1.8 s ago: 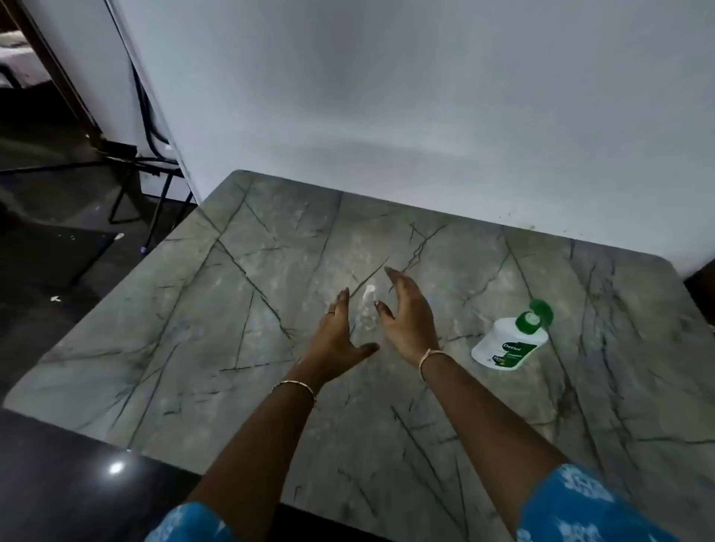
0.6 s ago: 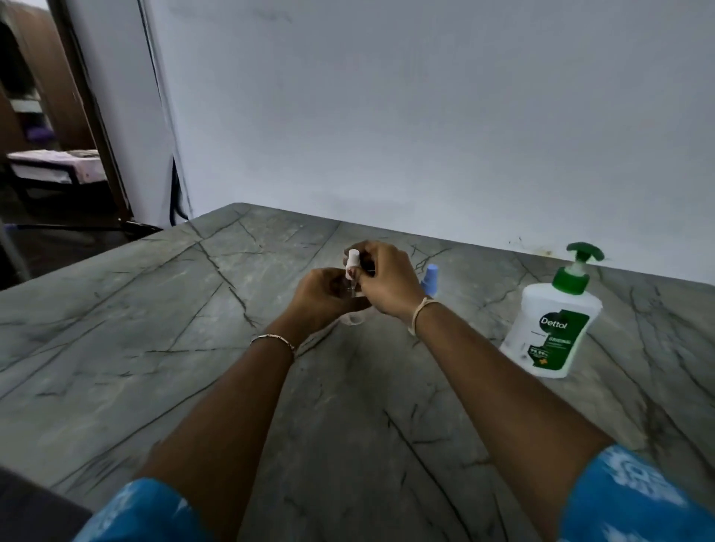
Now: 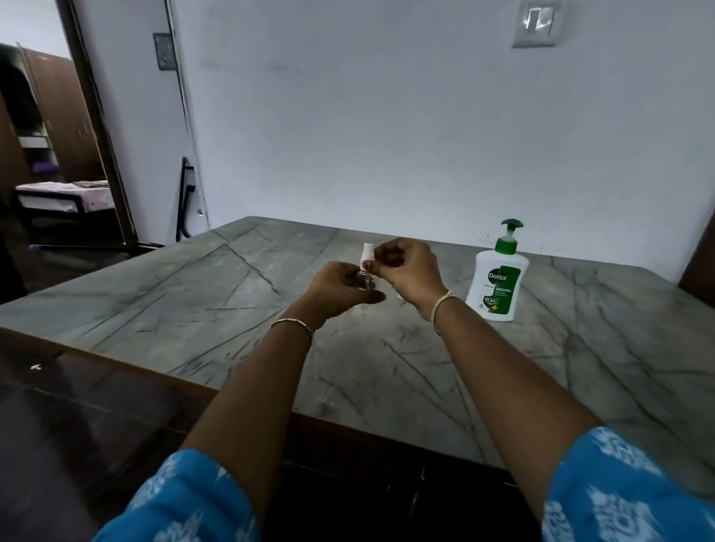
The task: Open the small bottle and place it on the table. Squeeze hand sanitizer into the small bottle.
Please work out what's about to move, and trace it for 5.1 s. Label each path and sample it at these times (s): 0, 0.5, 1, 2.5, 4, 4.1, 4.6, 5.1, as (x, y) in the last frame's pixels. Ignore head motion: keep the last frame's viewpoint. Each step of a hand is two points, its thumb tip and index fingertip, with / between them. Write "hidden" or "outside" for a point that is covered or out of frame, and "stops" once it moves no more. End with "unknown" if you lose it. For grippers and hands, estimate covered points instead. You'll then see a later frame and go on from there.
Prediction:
small clear plastic bottle: (365, 287) (369, 294) (373, 300) (380, 299) (410, 302) (420, 304) (426, 302) (428, 302)
white spray cap with tube: (368, 255) (371, 265) (378, 267) (419, 298) (427, 305) stops
left hand: (383, 297)/(371, 287) (384, 308)/(377, 290) (390, 310)/(381, 288) (395, 316)/(378, 286) (424, 312)/(408, 287) (434, 314)/(419, 291) (439, 313)/(426, 292) (442, 312)/(427, 289)
right hand: (362, 263)/(374, 254) (375, 274)/(381, 263) (375, 277)/(369, 260) (415, 299)/(424, 293) (482, 257)/(507, 256) (486, 259)/(519, 247) (473, 274)/(509, 254) (482, 275)/(499, 248)

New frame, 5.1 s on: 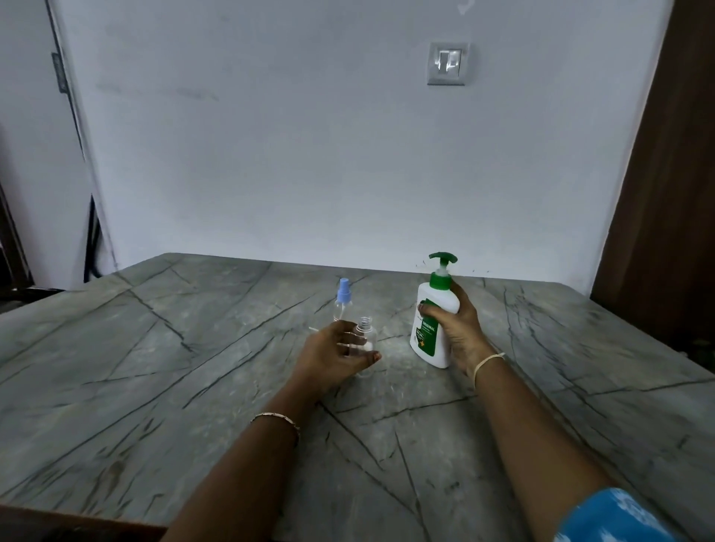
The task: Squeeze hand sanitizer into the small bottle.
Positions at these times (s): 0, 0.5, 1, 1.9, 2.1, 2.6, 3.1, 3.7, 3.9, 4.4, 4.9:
white and green Dettol pump bottle: (435, 321) (433, 333) (418, 345) (424, 340) (429, 344) stops
left hand: (379, 355)/(363, 329) (382, 360)/(363, 329) (377, 359)/(358, 329) (370, 333)/(358, 315) (372, 335)/(360, 317) (364, 333)/(358, 315) (365, 332)/(360, 316) (366, 331)/(362, 316) stops
right hand: (419, 308)/(433, 279) (406, 317)/(422, 247) (396, 343)/(372, 284) (388, 343)/(369, 298) (395, 344)/(366, 291) (394, 345)/(365, 296) (391, 344)/(366, 300) (395, 347)/(367, 300) (393, 346)/(369, 303) (395, 349)/(367, 301) (393, 351)/(364, 300)

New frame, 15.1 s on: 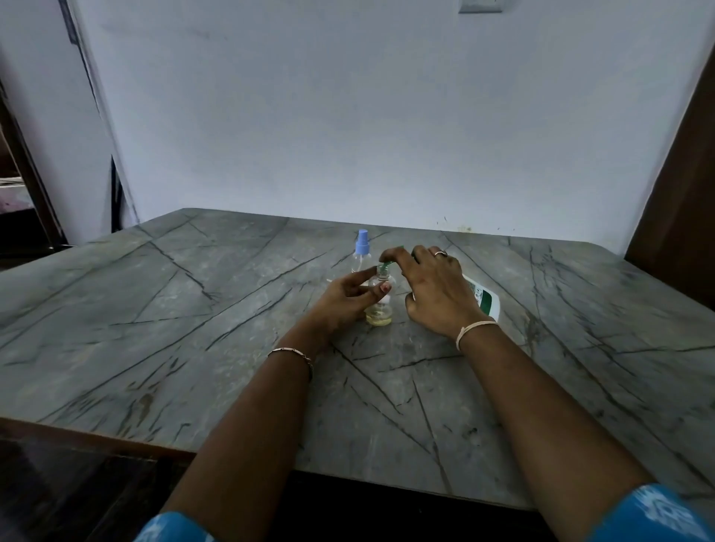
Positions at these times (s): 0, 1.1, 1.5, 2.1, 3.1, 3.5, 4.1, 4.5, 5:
left hand: (387, 290)/(384, 270) (389, 289)/(382, 267) (389, 290)/(380, 268) (388, 289)/(379, 269) (406, 308)/(381, 272) (389, 325)/(378, 266) stops
right hand: (407, 295)/(388, 252) (403, 293)/(387, 255) (396, 305)/(382, 240) (410, 305)/(387, 249) (412, 301)/(387, 247) stops

